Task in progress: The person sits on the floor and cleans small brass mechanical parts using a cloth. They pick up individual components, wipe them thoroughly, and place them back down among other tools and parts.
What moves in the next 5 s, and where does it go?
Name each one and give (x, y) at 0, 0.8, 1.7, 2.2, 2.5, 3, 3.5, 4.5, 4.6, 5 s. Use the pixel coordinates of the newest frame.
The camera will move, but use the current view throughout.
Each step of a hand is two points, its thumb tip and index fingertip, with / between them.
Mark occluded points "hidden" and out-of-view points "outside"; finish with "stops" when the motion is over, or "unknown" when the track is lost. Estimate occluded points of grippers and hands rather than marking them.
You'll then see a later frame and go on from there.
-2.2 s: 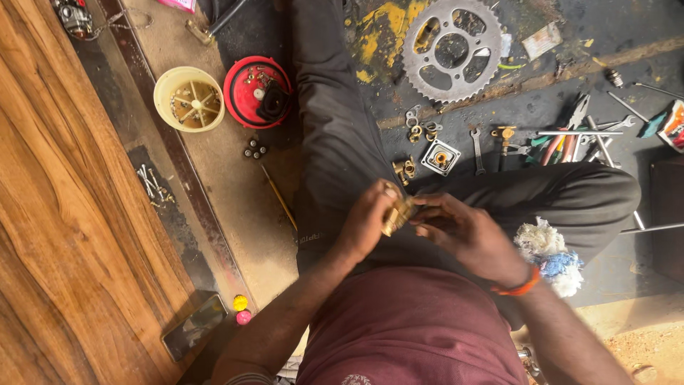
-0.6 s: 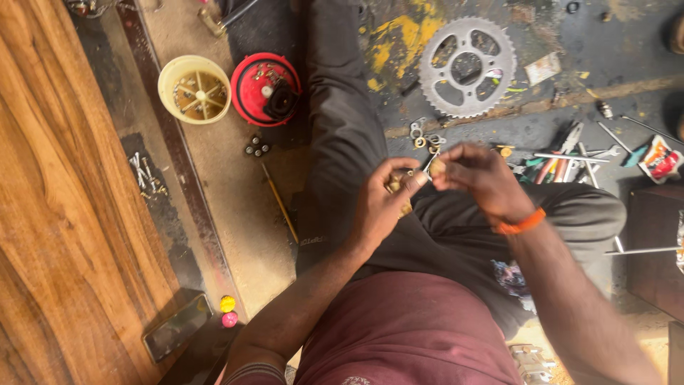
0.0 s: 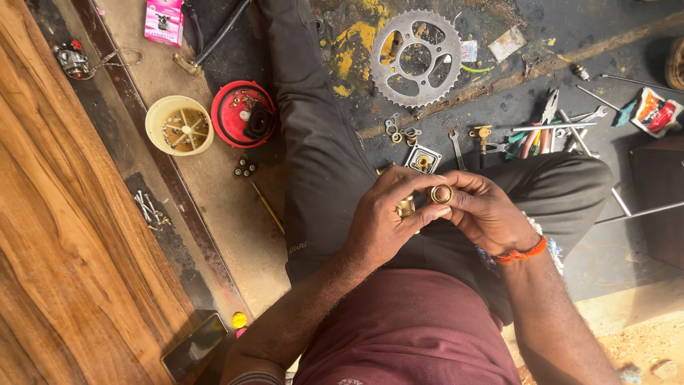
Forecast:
brass flanged valve body: (404, 206) (353, 182) (267, 200) (364, 99) (389, 63) (415, 83) stops
blue and white cleaning rag: (540, 248) (540, 248) (540, 248) (540, 248) (540, 248) (540, 248) (540, 248) (481, 203) (485, 202) (519, 205)
thick brass ring: (440, 194) hidden hidden hidden hidden (472, 182) (476, 180) (474, 200) (474, 202) (474, 211)
left hand: (441, 211)/(439, 176) (355, 145)/(368, 146) (290, 169)/(274, 188) (373, 79)/(365, 84) (410, 73)/(390, 61) (419, 102)/(402, 80) (458, 177)/(462, 178) (455, 200)/(464, 205) (465, 206)/(472, 213) (456, 204)/(466, 209)
right hand: (450, 189)/(437, 184) (489, 163)/(488, 149) (435, 167)/(443, 151) (448, 167)/(452, 155) (459, 180)/(460, 165) (476, 188)/(481, 174) (474, 207)/(498, 172) (486, 213)/(491, 201) (495, 205)/(499, 191) (531, 211)/(515, 179)

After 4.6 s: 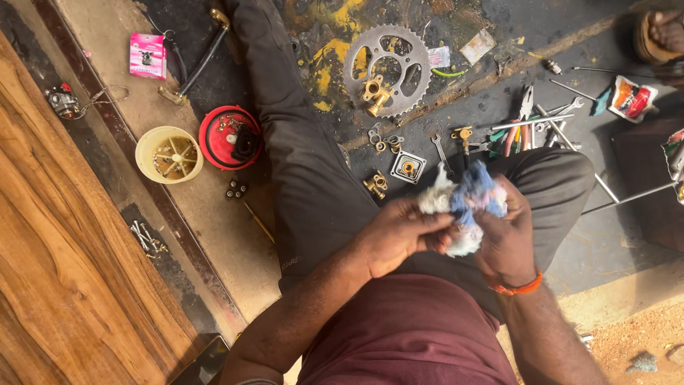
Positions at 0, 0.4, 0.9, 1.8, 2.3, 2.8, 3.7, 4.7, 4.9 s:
blue and white cleaning rag: (463, 206) (491, 208) (501, 206) (466, 212) (465, 222) (463, 225) (475, 211) (461, 268) (466, 234)
thick brass ring: (449, 209) (448, 217) (441, 194) (443, 196) (445, 209) (445, 207) (432, 199) (453, 221) (450, 217)
left hand: (440, 213)/(449, 219) (430, 212)/(442, 216) (427, 192)/(430, 197) (435, 210)/(436, 194) (441, 215)/(441, 201) (440, 212)/(435, 200) (421, 199)/(442, 191) (440, 239)/(455, 208) (426, 210)/(442, 205)
right hand: (471, 209)/(472, 195) (500, 213)/(482, 183) (502, 199)/(503, 180) (492, 186)/(465, 179) (466, 209)/(460, 198) (459, 205)/(454, 203) (466, 205)/(482, 196) (477, 236)/(451, 226) (462, 250)/(459, 219)

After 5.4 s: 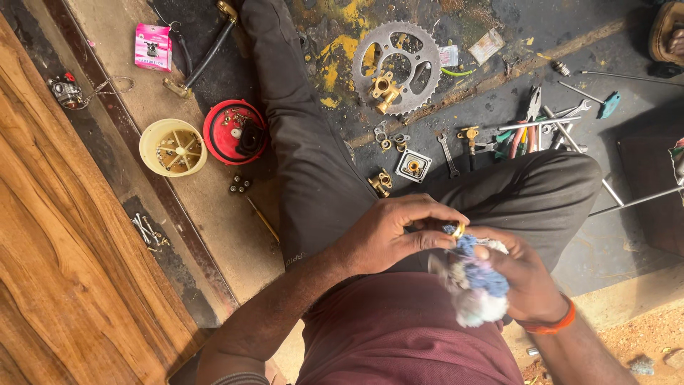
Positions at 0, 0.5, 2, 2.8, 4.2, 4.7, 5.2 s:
blue and white cleaning rag: (472, 278) (470, 245) (442, 192) (451, 215) (439, 223) (435, 217) (424, 232)
left hand: (448, 243)/(463, 221) (446, 233)/(460, 209) (431, 193)/(439, 190) (436, 214)/(449, 197) (432, 218)/(439, 220) (428, 222)/(436, 198) (419, 238)/(421, 225)
right hand: (479, 252)/(456, 239) (474, 256)/(472, 227) (458, 219)/(459, 191) (452, 236)/(454, 206) (456, 239)/(443, 192) (462, 222)/(453, 201) (439, 239)/(438, 204)

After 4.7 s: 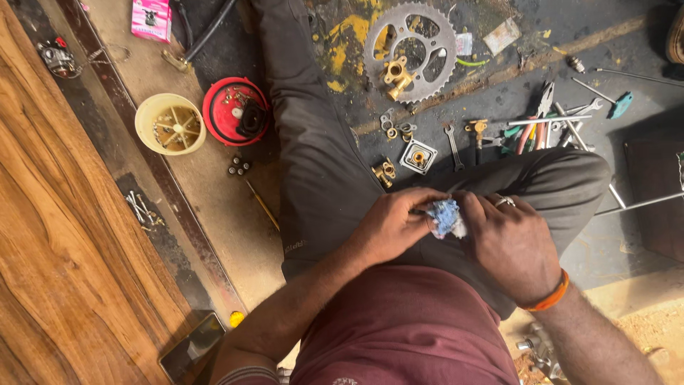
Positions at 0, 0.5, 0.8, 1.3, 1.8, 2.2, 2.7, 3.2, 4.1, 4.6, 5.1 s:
blue and white cleaning rag: (446, 217) (431, 231) (431, 217) (462, 221) (526, 186) (483, 211) (462, 194) (461, 211) (602, 230) (591, 233) (505, 197)
thick brass ring: hidden hidden hidden hidden (437, 196) (437, 209) (444, 221) hidden hidden hidden hidden
thin brass ring: (391, 133) (391, 133) (391, 133) (391, 133) (391, 133) (391, 133) (391, 133) (391, 133) (391, 133) (415, 129) (505, 186)
left hand: (438, 222)/(447, 198) (426, 236)/(428, 223) (426, 214)/(437, 213) (426, 219)/(450, 227) (407, 152)/(459, 172) (457, 213)/(469, 191) (451, 199)/(464, 201) (453, 194)/(469, 203) (401, 136)/(394, 124) (412, 138)/(405, 130) (461, 186)/(478, 187)
right hand: (473, 223)/(465, 201) (446, 239)/(448, 203) (444, 238)/(445, 207) (467, 234)/(466, 226) (535, 183)/(539, 142) (499, 193)/(490, 189) (466, 200)/(470, 175) (463, 209)/(472, 186) (620, 221)/(605, 216) (616, 224)/(602, 217) (509, 194)/(510, 176)

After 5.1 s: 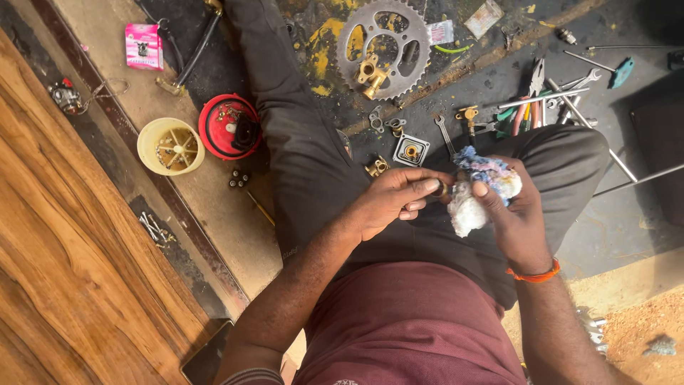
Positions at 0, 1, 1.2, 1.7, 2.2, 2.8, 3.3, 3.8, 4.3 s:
blue and white cleaning rag: (480, 189) (458, 211) (484, 192) (455, 205) (490, 190) (467, 189) (467, 199) (478, 196) (448, 214)
thin brass ring: (439, 187) (441, 222) (441, 228) (424, 216) (383, 196) (397, 207) (395, 205) (379, 198) hidden
left hand: (434, 183)/(453, 182) (444, 211)/(449, 212) (445, 219)/(449, 220) (436, 204)/(444, 208) (426, 194)/(417, 185) (435, 206)/(433, 191) (423, 194)/(427, 200) (413, 183)/(418, 195) (426, 192)/(427, 181)
right hand: (483, 186)/(484, 167) (458, 189)/(459, 184) (504, 152)/(489, 153) (433, 222)/(445, 191) (535, 166)/(497, 157) (472, 186)/(466, 169) (458, 191)/(454, 179) (495, 168)/(481, 169) (444, 196)/(443, 191)

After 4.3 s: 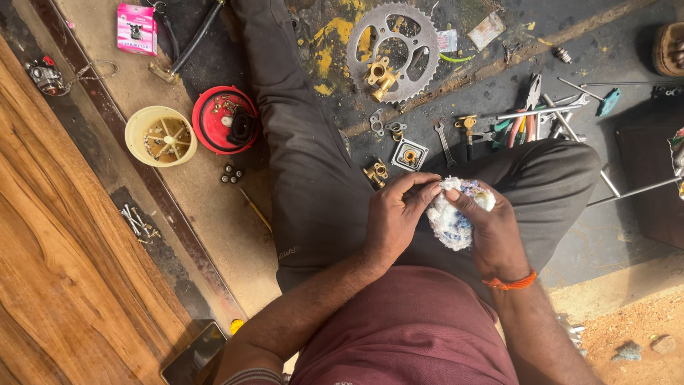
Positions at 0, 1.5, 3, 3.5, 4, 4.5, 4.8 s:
blue and white cleaning rag: (457, 212) (470, 246) (436, 192) (446, 201) (450, 191) (526, 257) (498, 248)
thin brass ring: hidden (459, 203) hidden (428, 194) (429, 184) (431, 174) (428, 182)
left hand: (439, 188)/(439, 177) (452, 212)/(472, 184) (423, 178)/(431, 190) (427, 175)/(436, 189) (441, 182)/(445, 171) (426, 169)/(442, 164) (437, 186)/(439, 170)
right hand: (454, 193)/(452, 189) (462, 232)/(446, 210) (427, 190)/(440, 174) (449, 185)/(446, 175) (443, 185)/(452, 179) (540, 227)/(528, 218) (465, 262)/(484, 234)

